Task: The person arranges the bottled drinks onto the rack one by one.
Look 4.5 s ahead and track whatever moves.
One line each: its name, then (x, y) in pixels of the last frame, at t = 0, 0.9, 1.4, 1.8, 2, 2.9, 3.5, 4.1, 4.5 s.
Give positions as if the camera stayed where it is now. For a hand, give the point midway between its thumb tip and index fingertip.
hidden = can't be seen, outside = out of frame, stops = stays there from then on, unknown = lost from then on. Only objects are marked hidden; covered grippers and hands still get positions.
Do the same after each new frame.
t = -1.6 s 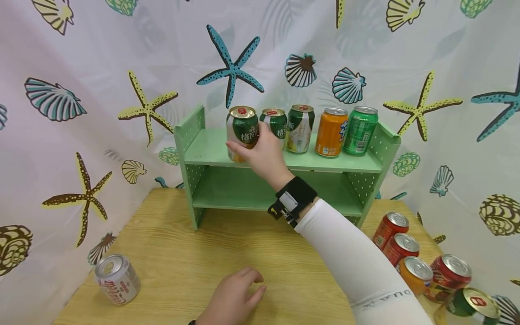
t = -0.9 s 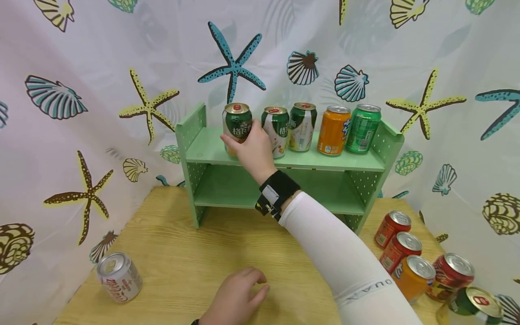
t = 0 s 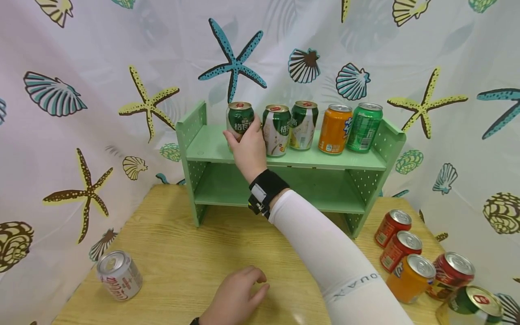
left hand: (268, 279) (268, 280) (269, 281) (270, 282) (269, 281) (271, 282) (271, 283) (265, 277) (257, 275)
right hand: (243, 124) (246, 124) (245, 129) (246, 133) (246, 137) (269, 160) (290, 179) (305, 199) (308, 210)

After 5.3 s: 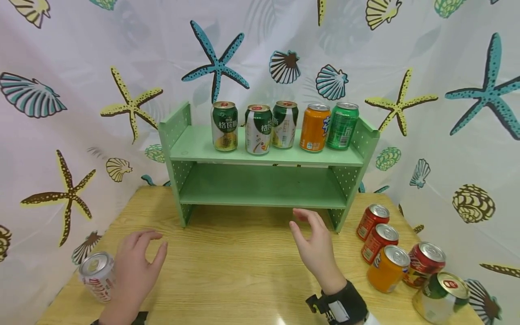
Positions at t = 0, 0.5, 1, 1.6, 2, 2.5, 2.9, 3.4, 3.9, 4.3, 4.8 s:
silver Diet Coke can: (101, 278) (101, 278) (101, 278) (101, 278) (101, 278) (101, 278) (109, 277) (110, 276) (120, 261) (143, 252) (177, 248)
left hand: (171, 237) (138, 235) (118, 235) (120, 237) (123, 244) (123, 247) (123, 252) (122, 254) (132, 240) (156, 232) (188, 229)

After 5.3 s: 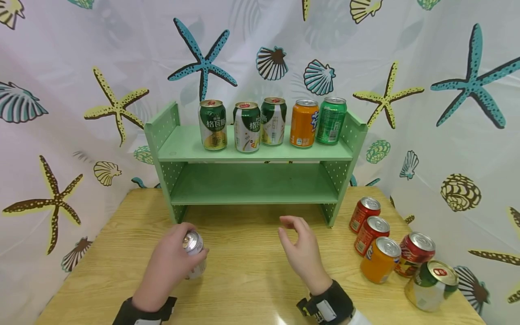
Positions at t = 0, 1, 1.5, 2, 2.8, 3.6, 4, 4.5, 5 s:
silver Diet Coke can: (193, 255) (224, 265) (232, 264) (237, 262) (248, 261) (254, 262) (253, 262) (252, 263) (255, 258)
left hand: (207, 238) (237, 248) (245, 250) (251, 248) (259, 247) (265, 248) (266, 245) (266, 245) (256, 244)
right hand: (280, 222) (268, 230) (261, 236) (253, 246) (245, 256) (248, 255) (247, 256) (247, 256) (252, 249)

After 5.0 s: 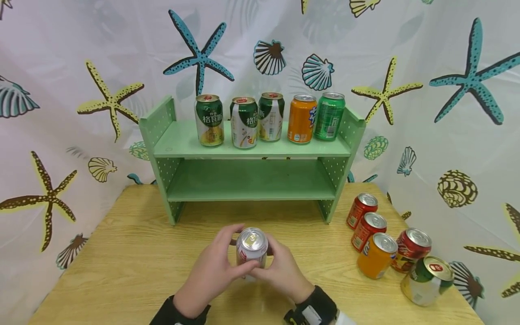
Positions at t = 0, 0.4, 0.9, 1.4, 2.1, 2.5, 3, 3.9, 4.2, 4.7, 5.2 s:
silver Diet Coke can: (252, 255) (253, 254) (256, 248) (256, 244) (252, 224) (240, 211) (227, 198) (204, 176) (202, 165) (194, 154) (188, 146)
left hand: (253, 241) (250, 245) (251, 250) (251, 255) (250, 257) (250, 260) (251, 266) (250, 270) (250, 272) stops
right hand: (249, 246) (250, 246) (252, 241) (252, 237) (250, 217) (239, 206) (227, 194) (203, 171) (202, 162) (195, 152) (189, 142)

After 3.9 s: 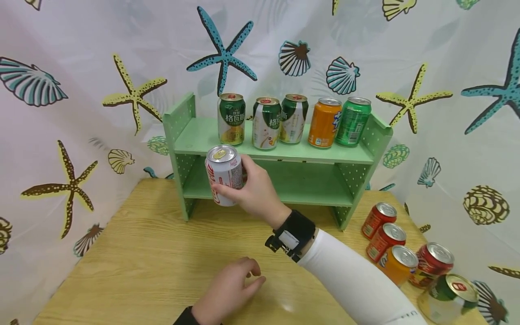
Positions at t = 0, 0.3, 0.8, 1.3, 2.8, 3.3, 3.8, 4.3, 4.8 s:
silver Diet Coke can: (225, 175) (224, 164) (216, 153) (210, 144) (196, 125) (195, 122) stops
left hand: (264, 273) (265, 276) (265, 278) (264, 278) (262, 280) (263, 282) stops
right hand: (225, 170) (223, 162) (217, 150) (212, 141) (199, 124) (199, 119) (200, 118) stops

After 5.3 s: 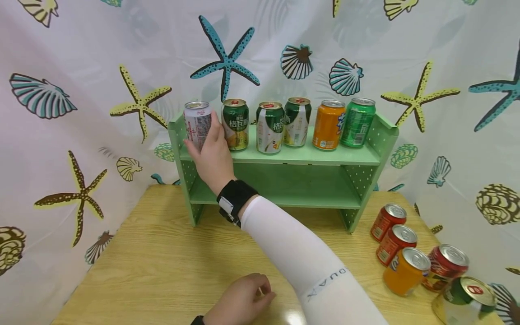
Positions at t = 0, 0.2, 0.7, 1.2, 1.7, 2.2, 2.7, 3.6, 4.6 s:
left hand: (273, 288) (273, 289) (274, 290) (274, 290) (275, 289) (275, 290) (275, 289) (275, 285) (264, 267)
right hand: (205, 128) (206, 130) (215, 139) (236, 160) (268, 173) (296, 187) (318, 207) (325, 226) (310, 241)

